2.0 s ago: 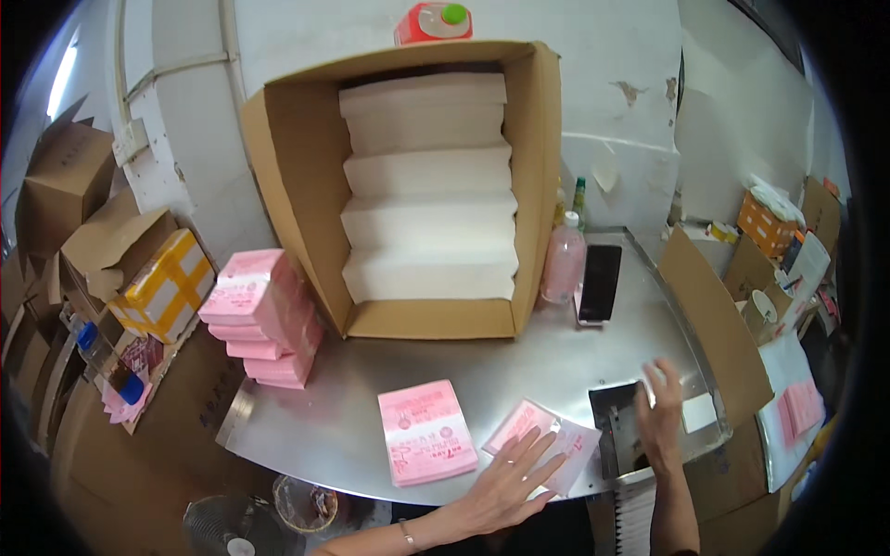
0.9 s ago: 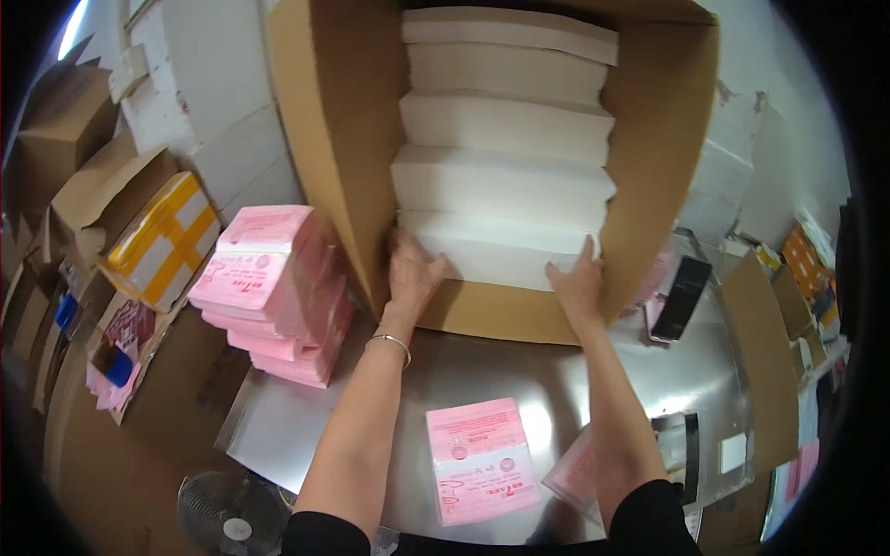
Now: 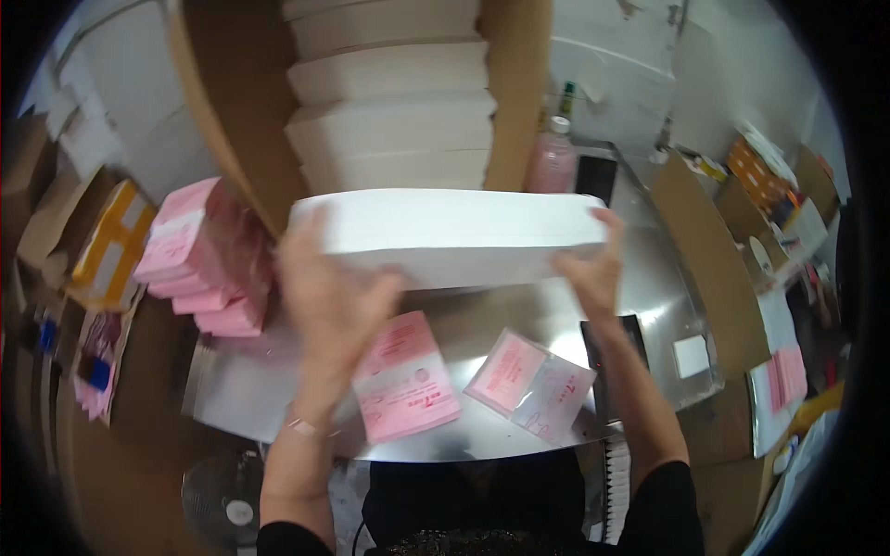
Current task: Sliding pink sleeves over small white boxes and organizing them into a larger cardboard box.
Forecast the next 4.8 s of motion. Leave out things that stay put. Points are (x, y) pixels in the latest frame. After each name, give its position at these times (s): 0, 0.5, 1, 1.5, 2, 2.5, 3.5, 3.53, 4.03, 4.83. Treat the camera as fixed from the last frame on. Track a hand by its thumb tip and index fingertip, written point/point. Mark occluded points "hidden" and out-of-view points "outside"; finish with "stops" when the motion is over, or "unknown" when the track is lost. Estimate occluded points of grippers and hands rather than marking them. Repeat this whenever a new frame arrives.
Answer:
white tissue stack: (448, 234) (547, 267) (548, 281) (536, 283) (519, 282) (493, 276) (645, 240) (645, 235) (656, 226) (656, 226)
white tissue stack: hidden hidden hidden hidden hidden (598, 250) (691, 343) (687, 342) (681, 327) (681, 327)
thin white tissue bundle: (691, 356) (691, 356) (691, 356) (691, 356) (691, 356) (691, 356) (691, 356) (691, 356) (684, 385) (702, 316)
left hand: (382, 272)/(323, 207) (486, 252)/(447, 229) (466, 312)/(453, 285) (474, 290)/(453, 247) (476, 277)/(464, 263) (502, 300)/(454, 238) (634, 230)/(623, 227) (637, 228)/(623, 222) (566, 403)/(586, 371) (535, 430)/(530, 396)
right hand: (552, 257)/(589, 214) (624, 248)/(636, 234) (611, 310)/(632, 290) (580, 326)/(598, 283) (628, 319)/(632, 280) (590, 289)/(610, 263) (708, 374)/(695, 352) (705, 372)/(693, 350) (633, 403)/(652, 390) (677, 318)/(681, 322)

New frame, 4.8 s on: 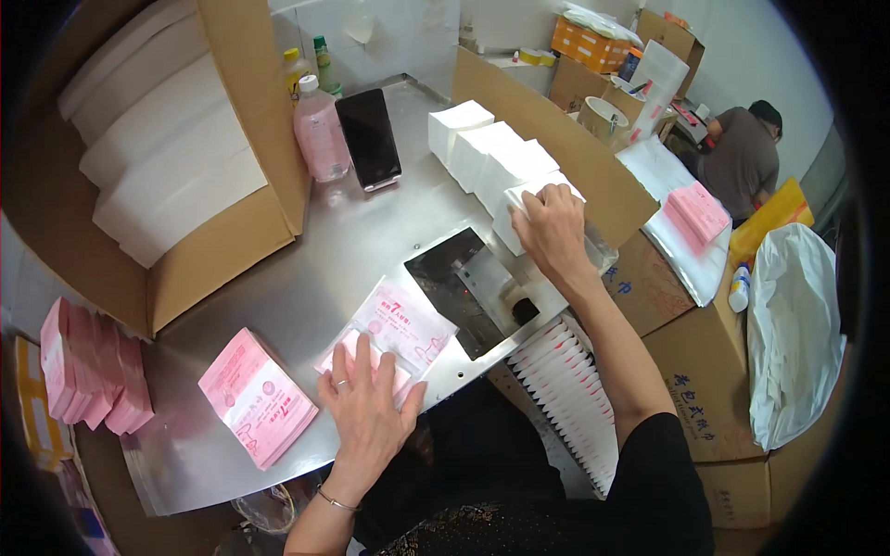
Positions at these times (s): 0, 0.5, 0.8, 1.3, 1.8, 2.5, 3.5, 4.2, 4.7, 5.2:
pink printed plastic sleeve: (388, 341) (392, 347) (418, 349) (426, 301) (492, 291) hidden hidden hidden hidden hidden
pink printed plastic sleeve: hidden hidden hidden hidden (258, 389) (409, 357) (406, 341) (428, 351) (420, 303) (489, 291)
thin white tissue bundle: hidden hidden hidden hidden (542, 191) (411, 351) hidden hidden hidden hidden
left hand: (413, 387)/(384, 358) (423, 376)/(388, 351) (417, 380)/(405, 354) (394, 390)/(382, 337) (261, 423)/(250, 409) (419, 399)/(406, 363) (418, 377)/(390, 353) (424, 380)/(410, 361) (394, 391)/(387, 345) (263, 427)/(258, 411)
right hand: (515, 207)/(525, 209) (532, 213)/(532, 208) (532, 226)/(526, 198) (423, 301)/(427, 288) (526, 209)/(534, 209) (449, 350)/(432, 329) (531, 213)/(535, 215) (533, 228)/(528, 205) (421, 302)/(418, 287) (521, 215)/(530, 212)

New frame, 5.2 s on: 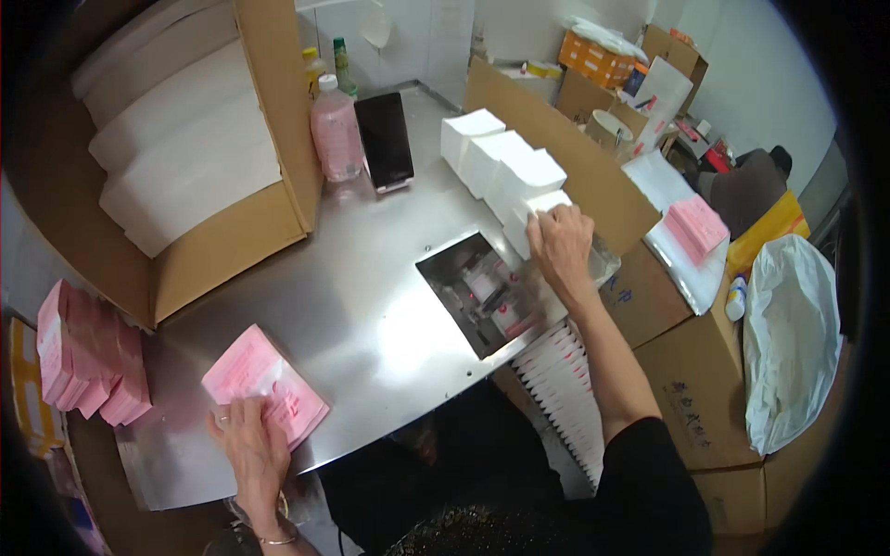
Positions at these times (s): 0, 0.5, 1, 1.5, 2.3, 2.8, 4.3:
pink printed plastic sleeve: (264, 385) (398, 353) (408, 332) (404, 349) (439, 300) (501, 296) hidden
pink printed plastic sleeve: hidden hidden hidden hidden hidden (265, 390) (398, 349)
thin white tissue bundle: (548, 204) (546, 208) (383, 335) hidden hidden hidden hidden
left hand: (263, 420)/(259, 404) (404, 389)/(407, 370) (430, 383)/(400, 330) (430, 372)/(396, 340) (405, 398)/(403, 347) (250, 423)/(244, 409) (393, 370)/(375, 330)
right hand: (527, 218)/(536, 216) (542, 222)/(542, 210) (422, 353)/(417, 337) (530, 222)/(535, 225) (440, 299)/(437, 289) (531, 229)/(539, 226) (510, 236)/(519, 221)

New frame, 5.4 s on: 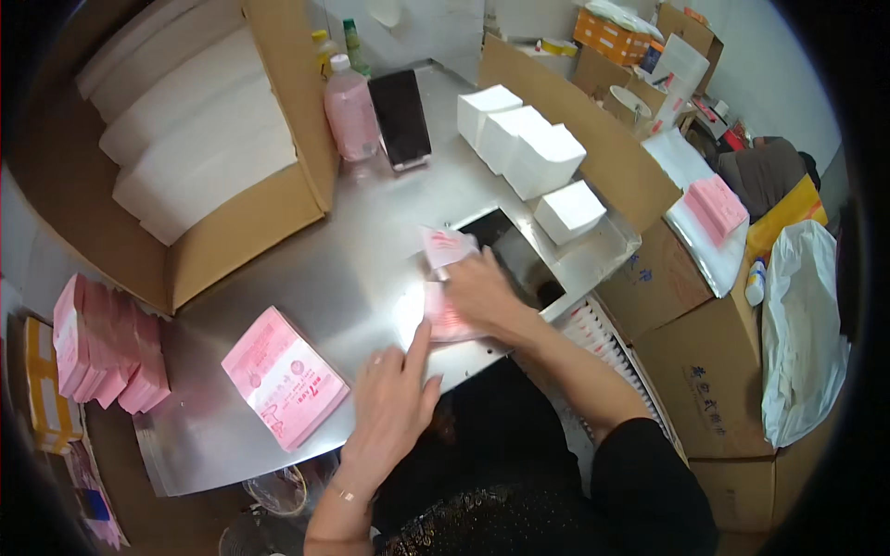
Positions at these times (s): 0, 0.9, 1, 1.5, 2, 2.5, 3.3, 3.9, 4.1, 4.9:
pink printed plastic sleeve: (452, 285) (539, 297) (539, 297) hidden hidden hidden hidden hidden hidden hidden
pink printed plastic sleeve: hidden hidden (302, 365) (427, 342) (418, 332) (448, 327) (488, 282) (531, 288) hidden hidden
pink printed plastic sleeve: hidden hidden hidden hidden hidden hidden (280, 371) (341, 322) (440, 338) (423, 322)
thin white tissue bundle: hidden (578, 208) (570, 205) (438, 329) hidden hidden hidden hidden hidden hidden
thin white tissue bundle: hidden hidden hidden hidden hidden hidden hidden (573, 211) (476, 278) hidden
left hand: (428, 381)/(424, 328) (389, 375)/(394, 353) (317, 376)/(303, 355) (440, 380)/(428, 342) (437, 365)/(416, 325) (454, 355)/(440, 328) (307, 396)/(284, 372) (363, 381)/(364, 369) (449, 377)/(439, 343) (451, 348)/(418, 326)
right hand: (449, 291)/(450, 278) (580, 224)/(574, 199) (572, 225)/(567, 200) (464, 344)/(445, 329) (511, 268)/(510, 244) (570, 222)/(569, 208) (500, 278)/(499, 271) (574, 228)/(567, 215) (492, 305)/(481, 280) (565, 233)/(569, 228)

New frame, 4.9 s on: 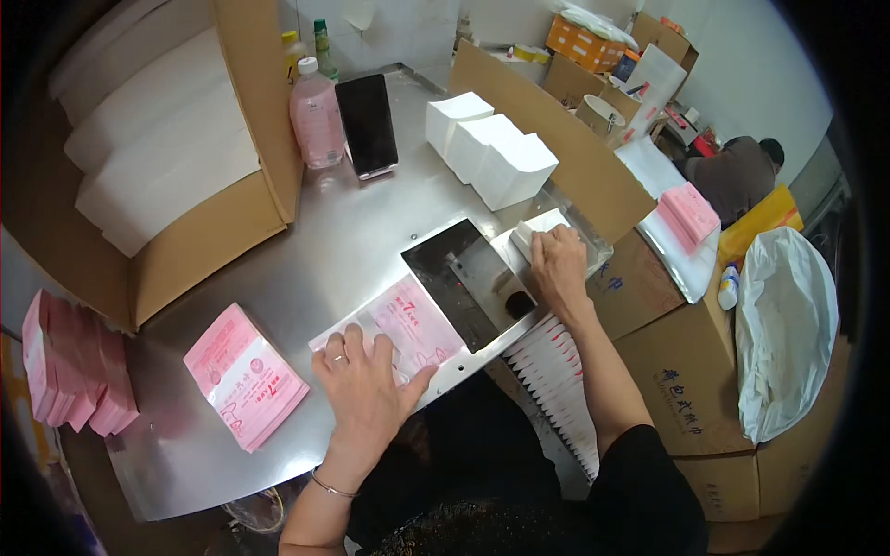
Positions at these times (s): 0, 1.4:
pink printed plastic sleeve: (389, 338) (490, 283)
left hand: (421, 366)/(385, 345) (235, 404)/(232, 392)

